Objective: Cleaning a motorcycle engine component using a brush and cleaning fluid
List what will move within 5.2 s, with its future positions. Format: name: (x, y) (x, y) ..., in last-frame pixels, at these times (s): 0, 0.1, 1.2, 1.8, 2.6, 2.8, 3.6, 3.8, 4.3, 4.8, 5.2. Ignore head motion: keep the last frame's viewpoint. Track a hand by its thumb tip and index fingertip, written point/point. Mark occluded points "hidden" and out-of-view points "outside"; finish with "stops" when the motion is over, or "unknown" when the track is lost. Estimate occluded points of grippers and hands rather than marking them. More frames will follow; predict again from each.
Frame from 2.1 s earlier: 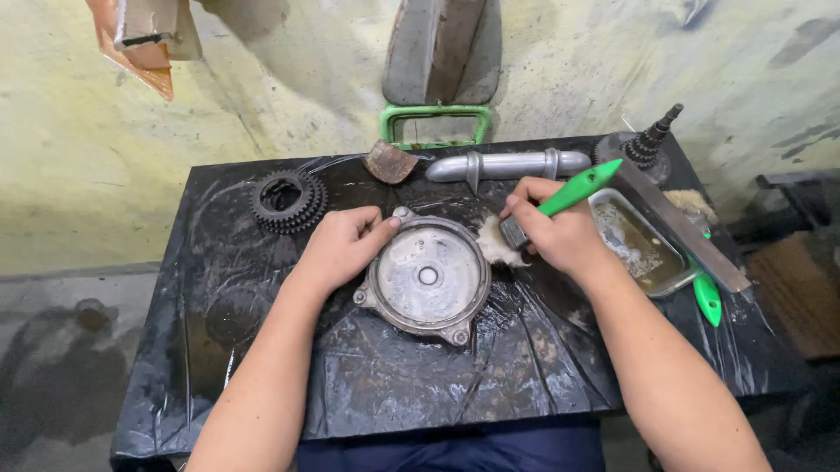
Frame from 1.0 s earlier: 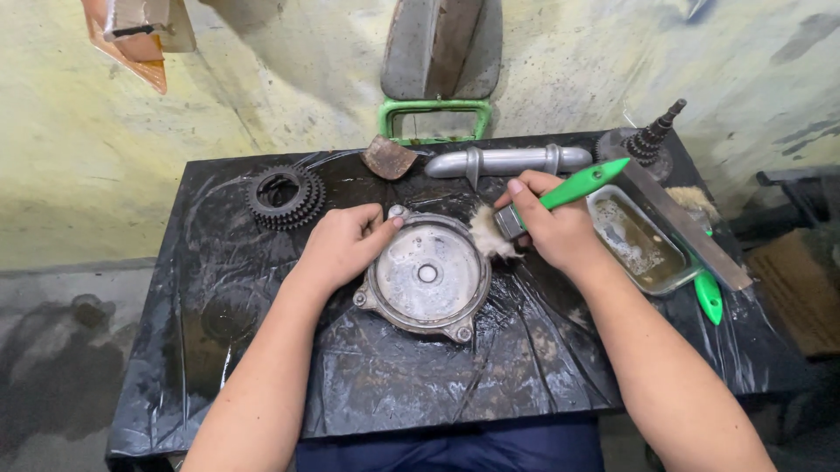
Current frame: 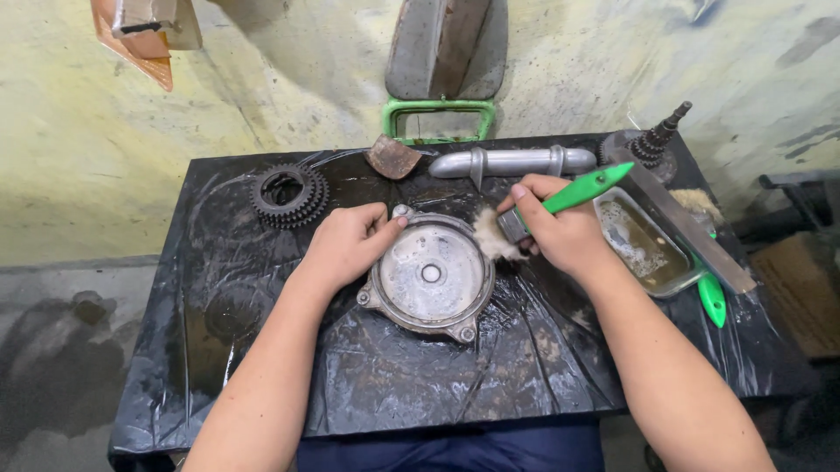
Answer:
left hand: (402, 223)/(377, 241) (402, 224)/(377, 241) (402, 222)/(376, 241) (402, 223)/(380, 240) (399, 230)/(407, 193) (402, 228)/(408, 207) (386, 247)/(402, 192) (388, 245)/(405, 200) (390, 252)/(406, 191) (406, 236)/(389, 225) (407, 234)/(397, 232)
right hand: (519, 185)/(502, 202) (514, 179)/(504, 192) (532, 170)/(524, 193) (512, 194)/(501, 213) (517, 182)/(503, 202) (513, 200)/(506, 219) (513, 197)/(501, 214) (515, 201)/(505, 219) (512, 206)/(503, 226) (515, 197)/(502, 217) (497, 187)/(490, 190)

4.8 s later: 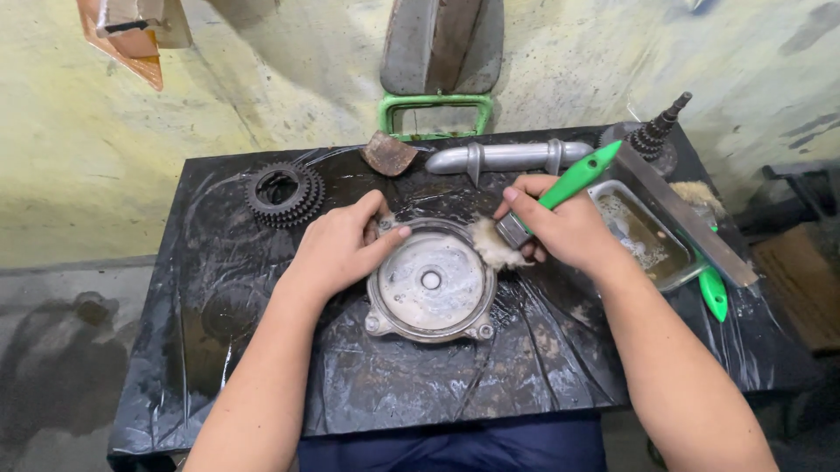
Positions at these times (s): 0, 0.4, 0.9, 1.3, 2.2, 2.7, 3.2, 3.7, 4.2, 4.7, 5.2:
left hand: (403, 234)/(385, 223) (403, 232)/(393, 229) (403, 227)/(397, 239) (405, 227)/(394, 240) (396, 233)/(388, 247) (391, 244)/(371, 257) (388, 256)/(364, 267) (382, 266)/(408, 177) (384, 276)/(426, 209) (386, 271)/(414, 203) (406, 239)/(407, 220)
right hand: (512, 193)/(499, 213) (494, 183)/(487, 186) (500, 182)/(495, 178) (494, 193)/(489, 188) (508, 199)/(508, 209) (506, 226)/(508, 229) (510, 209)/(510, 218) (510, 204)/(511, 216) (507, 222)/(514, 232) (504, 195)/(501, 205) (505, 205)/(510, 220)

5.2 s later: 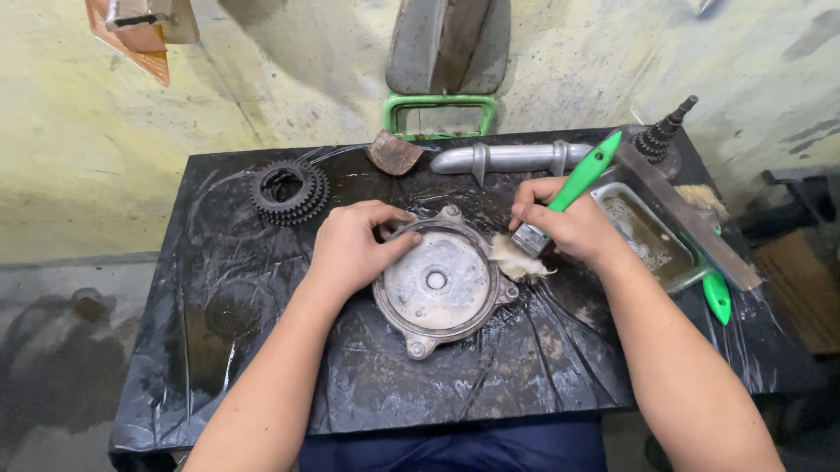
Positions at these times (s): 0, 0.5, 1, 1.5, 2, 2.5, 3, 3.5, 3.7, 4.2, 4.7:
green-handled paintbrush: (555, 210) (550, 201) (556, 212) (548, 214) (550, 205) (558, 198) (542, 203) (540, 233) (546, 204) (538, 224) (544, 216)
left hand: (411, 238)/(413, 218) (402, 257)/(421, 213) (410, 244)/(425, 217) stops
right hand: (511, 206)/(516, 220) (508, 201)/(516, 210) (511, 203)/(524, 219) (502, 220)/(505, 223) (505, 201)/(500, 210) (520, 183)/(513, 204) (506, 207)/(511, 203) (509, 255)/(509, 246) (504, 204)/(506, 199) (495, 217)/(496, 225) (501, 218)/(507, 231)

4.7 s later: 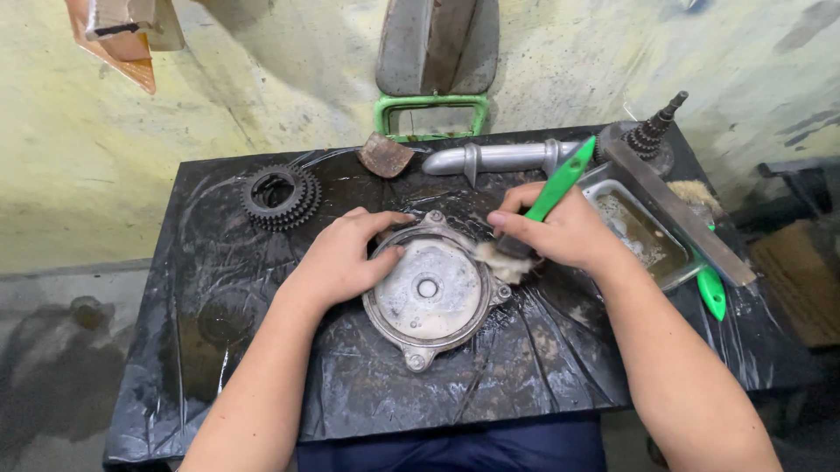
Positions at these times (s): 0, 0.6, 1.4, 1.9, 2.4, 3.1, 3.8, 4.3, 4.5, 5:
green-handled paintbrush: (534, 216) (510, 219) (527, 221) (526, 208) (521, 205) (527, 209) (532, 213) (535, 210) (532, 201) (535, 203)
right hand: (492, 220)/(498, 232) (480, 226)/(485, 233) (497, 239)/(497, 236) (490, 217)/(476, 214) (480, 212)/(470, 207) (486, 207)/(474, 211) (497, 208)/(498, 236) (495, 202)/(493, 230) (491, 200)/(483, 207) (496, 203)/(492, 211)

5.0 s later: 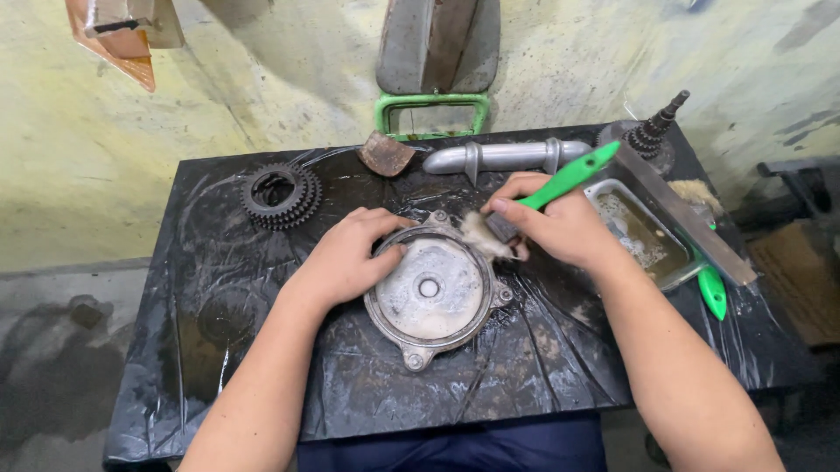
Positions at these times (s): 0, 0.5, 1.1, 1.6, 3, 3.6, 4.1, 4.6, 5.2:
green-handled paintbrush: (535, 201) (519, 214) (539, 209) (539, 211) (540, 225) (534, 221) (526, 212) (538, 206) (535, 211)
left hand: (402, 248)/(414, 228) (402, 247)/(414, 228) (402, 231)/(409, 226) (399, 222)/(389, 234) (405, 230)/(415, 222) (391, 231)/(398, 203) (396, 234)/(398, 230) (395, 236)/(398, 233) (401, 232)/(403, 233)
right hand: (496, 201)/(492, 209) (474, 209)/(470, 206) (495, 207)/(496, 219) (495, 204)/(493, 216) (490, 232)/(500, 255) (487, 218)/(495, 241) (479, 201)/(483, 214) (489, 186)/(491, 202) (486, 195)/(489, 221)

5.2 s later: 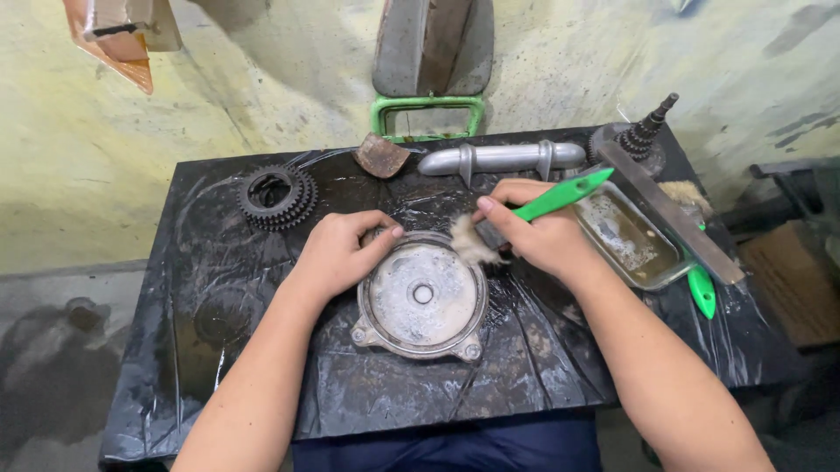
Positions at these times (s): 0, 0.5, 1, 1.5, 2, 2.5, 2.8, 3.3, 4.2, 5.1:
right hand: (480, 196)/(483, 222) (486, 201)/(481, 227) (487, 190)/(479, 213) (479, 207)/(478, 229) (489, 198)/(487, 220) (484, 192)/(483, 208) (486, 186)/(485, 204) (484, 200)/(483, 217) (487, 206)/(482, 225) (482, 214)/(488, 230)

